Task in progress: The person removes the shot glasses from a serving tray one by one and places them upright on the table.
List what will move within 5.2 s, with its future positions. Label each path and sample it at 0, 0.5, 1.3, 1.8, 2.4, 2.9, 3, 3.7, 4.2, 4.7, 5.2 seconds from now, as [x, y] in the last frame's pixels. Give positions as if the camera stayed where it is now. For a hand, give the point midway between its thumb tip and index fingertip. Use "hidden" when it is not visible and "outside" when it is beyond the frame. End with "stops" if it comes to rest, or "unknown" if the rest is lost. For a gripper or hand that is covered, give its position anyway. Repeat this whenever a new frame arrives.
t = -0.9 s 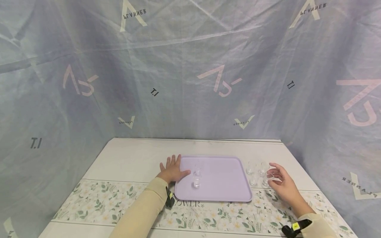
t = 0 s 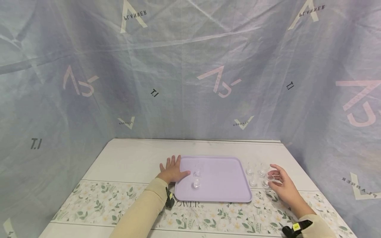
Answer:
clear shot glass: [198, 170] [198, 170] [198, 170] [198, 170] [198, 170] [198, 169] [199, 169] [207, 172] [219, 173] [230, 176] [241, 180]
right hand: [271, 174] [265, 158] [222, 151] [207, 158] [200, 163] [201, 162] [201, 161] [209, 163] [221, 165] [232, 168] [243, 171]

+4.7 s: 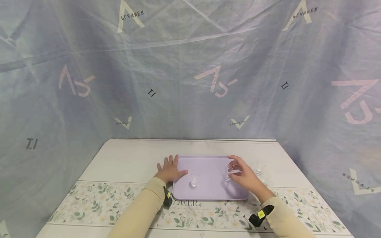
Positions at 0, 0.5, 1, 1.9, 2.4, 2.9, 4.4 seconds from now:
clear shot glass: [227, 175] [238, 178] [248, 181] [254, 187] [254, 189] [254, 190] hidden
right hand: [229, 167] [240, 169] [249, 172] [256, 178] [255, 180] [256, 182] [211, 167]

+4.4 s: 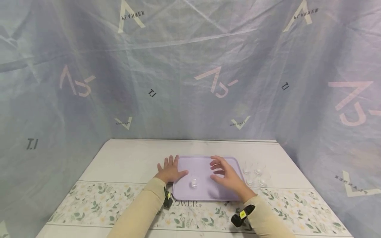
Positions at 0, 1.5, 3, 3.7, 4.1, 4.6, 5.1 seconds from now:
clear shot glass: [194, 182] [196, 179] [236, 176] [256, 177] [266, 178] [269, 181] [270, 189]
right hand: [211, 167] [197, 170] [237, 170] [257, 171] [269, 170] [272, 174] [272, 180]

